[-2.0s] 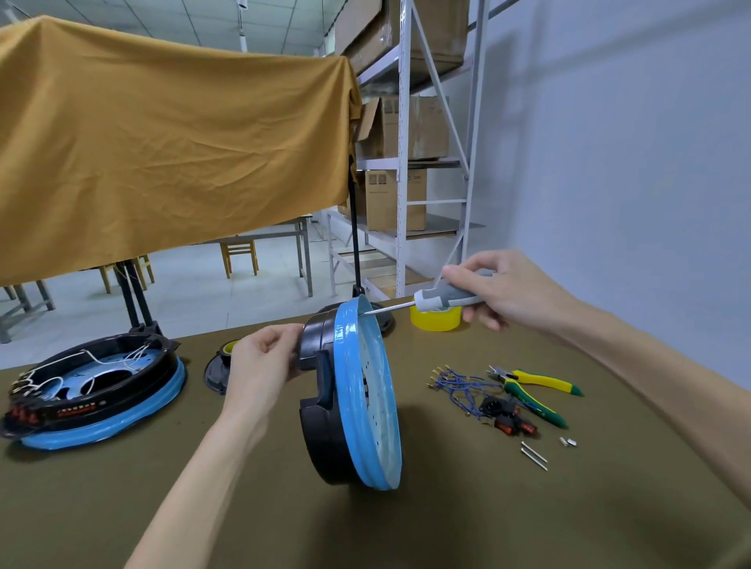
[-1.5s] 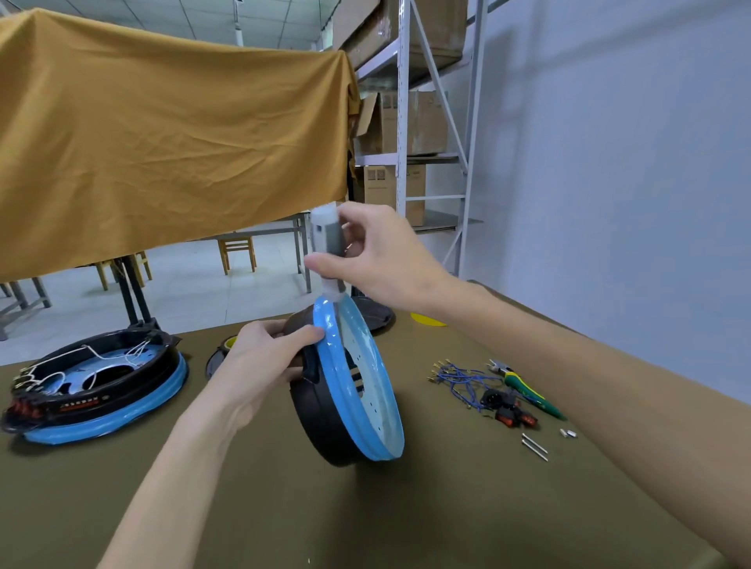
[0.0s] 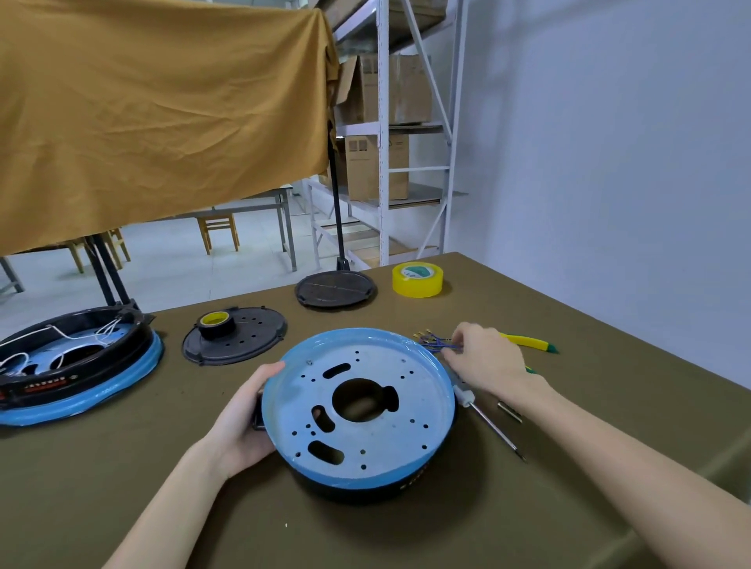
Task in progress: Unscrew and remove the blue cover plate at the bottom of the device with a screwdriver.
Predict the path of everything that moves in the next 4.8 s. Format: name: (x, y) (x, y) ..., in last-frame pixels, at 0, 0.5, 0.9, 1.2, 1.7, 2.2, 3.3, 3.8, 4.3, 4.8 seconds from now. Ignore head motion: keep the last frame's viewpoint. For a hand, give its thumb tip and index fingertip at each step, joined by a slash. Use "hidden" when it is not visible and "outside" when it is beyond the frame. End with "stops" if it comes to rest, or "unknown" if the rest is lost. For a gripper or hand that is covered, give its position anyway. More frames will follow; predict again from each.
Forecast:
blue round cover plate: (358, 405) (368, 415) (370, 416) (371, 416) (371, 416) (373, 415) (371, 415) (372, 415) (368, 412) (365, 411)
right hand: (443, 345)/(456, 345) (310, 359)/(319, 360) (315, 358)/(323, 366) (314, 359)/(321, 359) (316, 359)/(323, 367) (318, 358)/(321, 355) (322, 357)/(333, 373) (319, 355)/(322, 364) (416, 317)/(415, 312) (488, 400)/(488, 400)

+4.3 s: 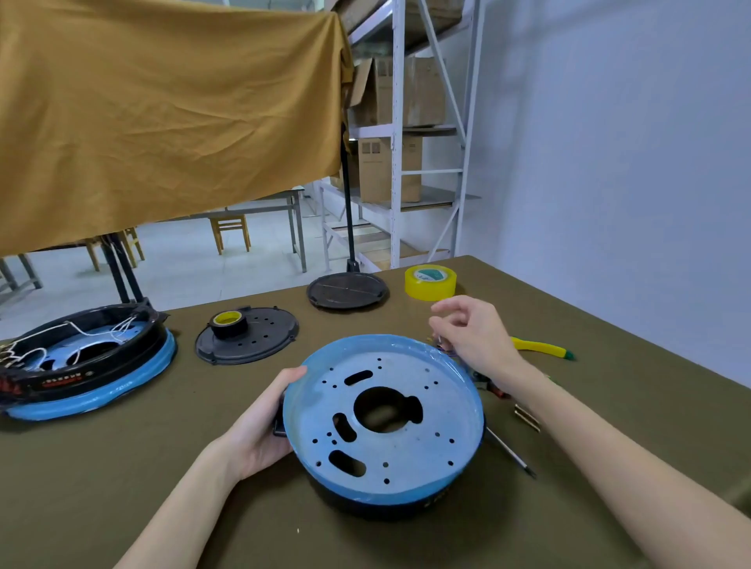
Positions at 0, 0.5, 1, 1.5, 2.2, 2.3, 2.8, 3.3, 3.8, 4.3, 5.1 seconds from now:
blue round cover plate: (383, 417) (380, 416) (385, 416) (386, 415) (374, 433) (374, 433) (370, 432) (369, 432) (364, 444) (360, 453) (361, 462)
black plastic ring housing: (379, 467) (381, 468) (386, 469) (373, 465) (371, 484) (371, 484) (369, 486) (370, 487) (364, 500) (252, 495) (238, 508)
gray and white screwdriver: (499, 440) (499, 440) (499, 440) (499, 440) (499, 440) (499, 440) (499, 440) (499, 440) (493, 437) (457, 335) (378, 306)
small silver spacer nut: hidden hidden hidden hidden (335, 328) (339, 337) hidden hidden hidden (517, 400) (517, 400)
left hand: (313, 368)/(334, 377) (309, 368)/(334, 375) (306, 360)/(330, 380) (309, 405)/(322, 408) (333, 334)/(340, 326) (340, 342)/(346, 333) (378, 409)/(379, 375) (380, 411)/(381, 379) (365, 423)/(372, 389) (358, 377)/(367, 347) (378, 378)/(384, 369)
right hand: (433, 321)/(432, 316) (506, 408)/(506, 408) (438, 353)/(434, 357) (353, 337)/(368, 322) (337, 320)/(330, 338) (342, 331)/(337, 344) (511, 375)/(509, 375) (480, 394)/(482, 398) (457, 416)/(453, 391) (463, 351)/(452, 351) (370, 273)/(383, 316)

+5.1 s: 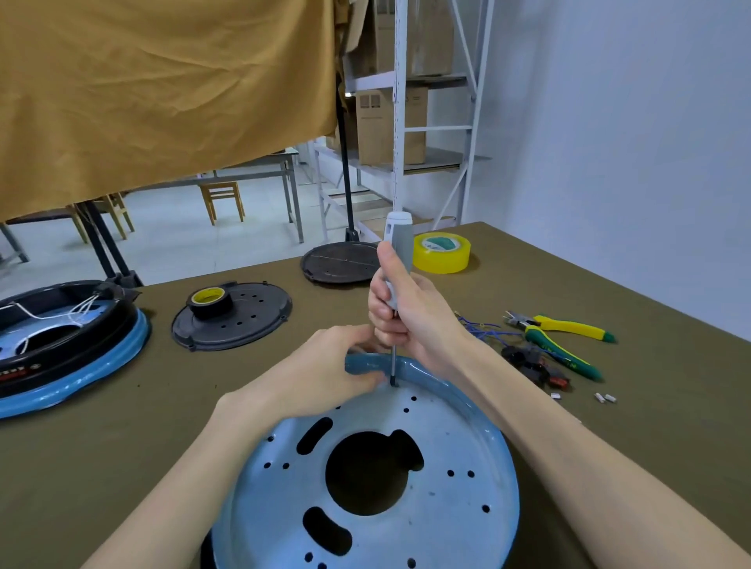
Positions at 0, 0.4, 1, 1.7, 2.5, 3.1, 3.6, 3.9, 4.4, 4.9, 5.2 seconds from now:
gray and white screwdriver: (397, 293) (397, 297) (391, 300) (387, 297) (388, 298) (382, 298) (384, 298) (383, 299) (385, 299) (375, 296) (406, 302)
left hand: (385, 372)/(392, 360) (392, 360)/(398, 363) (391, 349)/(406, 352) (395, 344)/(396, 346) (397, 347)/(396, 343) (397, 348)/(394, 345) (395, 352)/(404, 347) (397, 351)/(396, 350) (397, 347)/(396, 343) (402, 342)/(391, 353) (405, 353)/(400, 342)
right hand: (374, 240)/(392, 296) (372, 246)/(390, 302) (369, 280)/(357, 262) (349, 221)/(364, 236) (364, 210)/(354, 233) (349, 224)/(359, 243) (365, 216)/(349, 254) (350, 228)/(365, 246) (350, 242)/(370, 245) (357, 249)/(368, 224) (380, 251)/(421, 252)

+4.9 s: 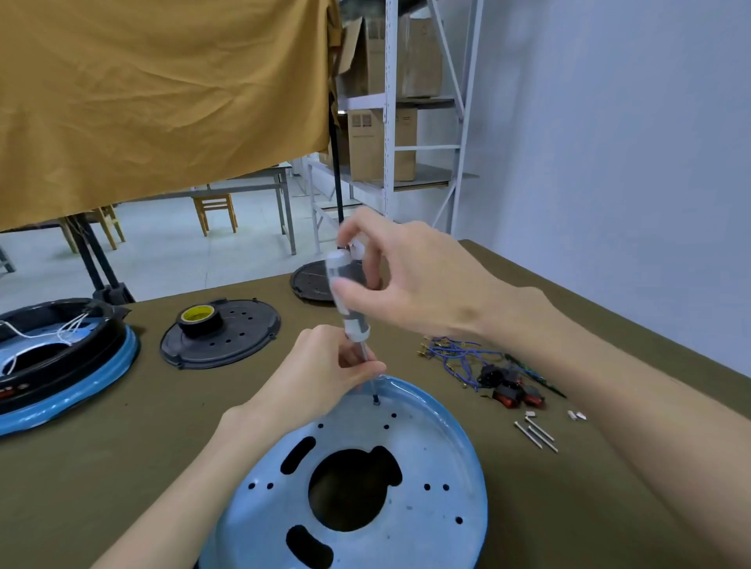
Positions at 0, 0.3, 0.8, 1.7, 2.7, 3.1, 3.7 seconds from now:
blue round cover plate: (347, 490) (347, 490) (376, 489) (442, 486) (436, 499) stops
black plastic ring housing: (192, 565) (192, 565) (519, 547) outside outside stops
gray and white screwdriver: (354, 324) (385, 327) (405, 336) (411, 335) (392, 323) (378, 326) (369, 323)
left hand: (384, 363)/(373, 374) (386, 374)/(381, 363) (331, 388)/(309, 408) (337, 409)/(360, 419) (346, 414)/(369, 422) (350, 423)/(363, 430) (347, 429)/(361, 441)
right hand: (337, 279)/(349, 255) (361, 279)/(400, 279) (389, 332)/(415, 306) (394, 321)/(416, 301) (374, 298)/(388, 279) (360, 301)/(371, 284) (337, 287)/(372, 277)

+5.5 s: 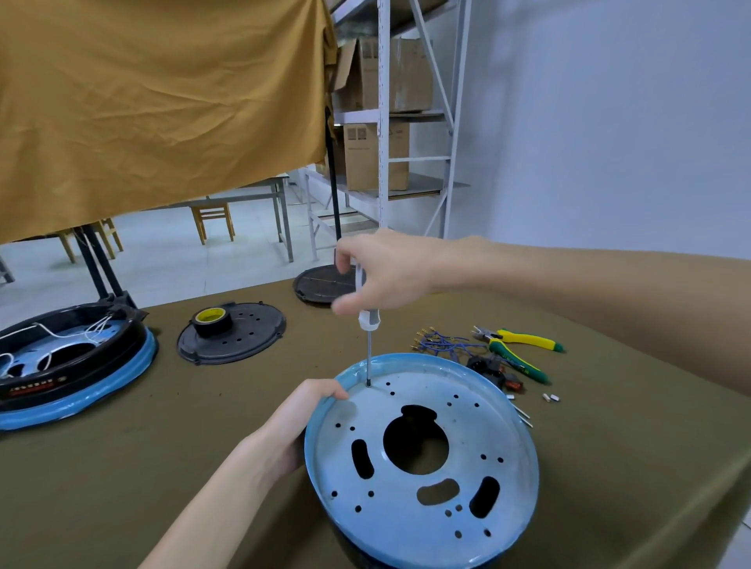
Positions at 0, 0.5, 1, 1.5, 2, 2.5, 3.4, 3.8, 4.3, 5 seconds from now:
blue round cover plate: hidden (423, 457) (414, 454) (392, 463) (395, 461) (387, 464) (371, 417) (377, 416) (371, 423) (363, 422)
black plastic ring housing: hidden (361, 555) hidden hidden hidden outside (363, 502) (365, 505) (367, 513) (359, 509)
gray and white screwdriver: (368, 317) (383, 303) (488, 347) (476, 356) (467, 397) stops
right hand: (338, 299)/(354, 276) (371, 282)/(394, 281) (498, 345)/(488, 349) (455, 382)/(449, 369) (463, 366)/(453, 366) (426, 419)/(424, 381) (340, 408)/(353, 405) (299, 382)/(309, 375) (296, 375)/(301, 377) (423, 343)/(424, 341)

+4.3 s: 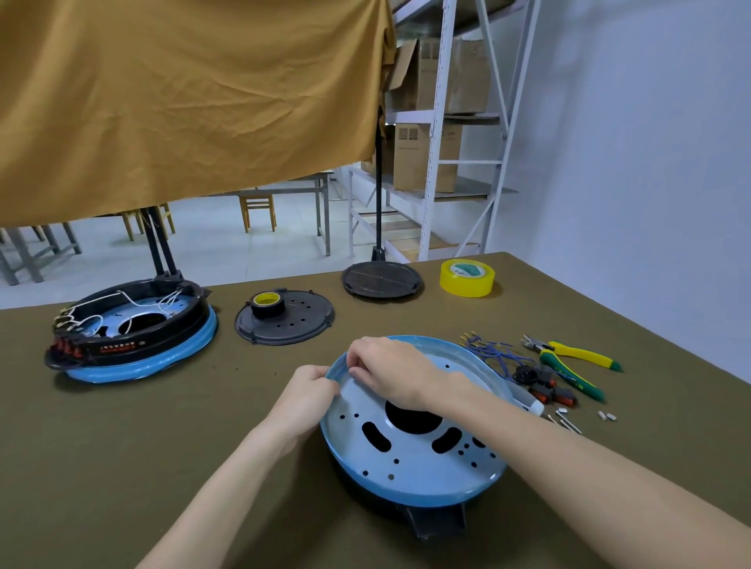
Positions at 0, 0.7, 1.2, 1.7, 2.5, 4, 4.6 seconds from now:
blue round cover plate: (415, 419) (410, 417) (406, 415) (407, 416) (403, 410) (448, 388) (450, 389)
black plastic ring housing: (413, 504) (404, 500) (399, 497) (401, 498) (392, 492) (308, 337) (300, 332)
long silver screw: hidden (476, 335) (560, 403) (564, 412) (570, 426) stops
left hand: (328, 397)/(349, 398) (324, 397)/(337, 399) (332, 395)/(347, 395) (334, 393)/(349, 391) (333, 374)/(337, 380) (251, 385)/(258, 379) (248, 384)/(250, 375)
right hand: (352, 363)/(355, 365) (480, 345)/(481, 343) (571, 425)/(565, 418) (546, 419)/(546, 411) (419, 493)/(432, 472) (432, 447)/(446, 450) (327, 380)/(330, 380)

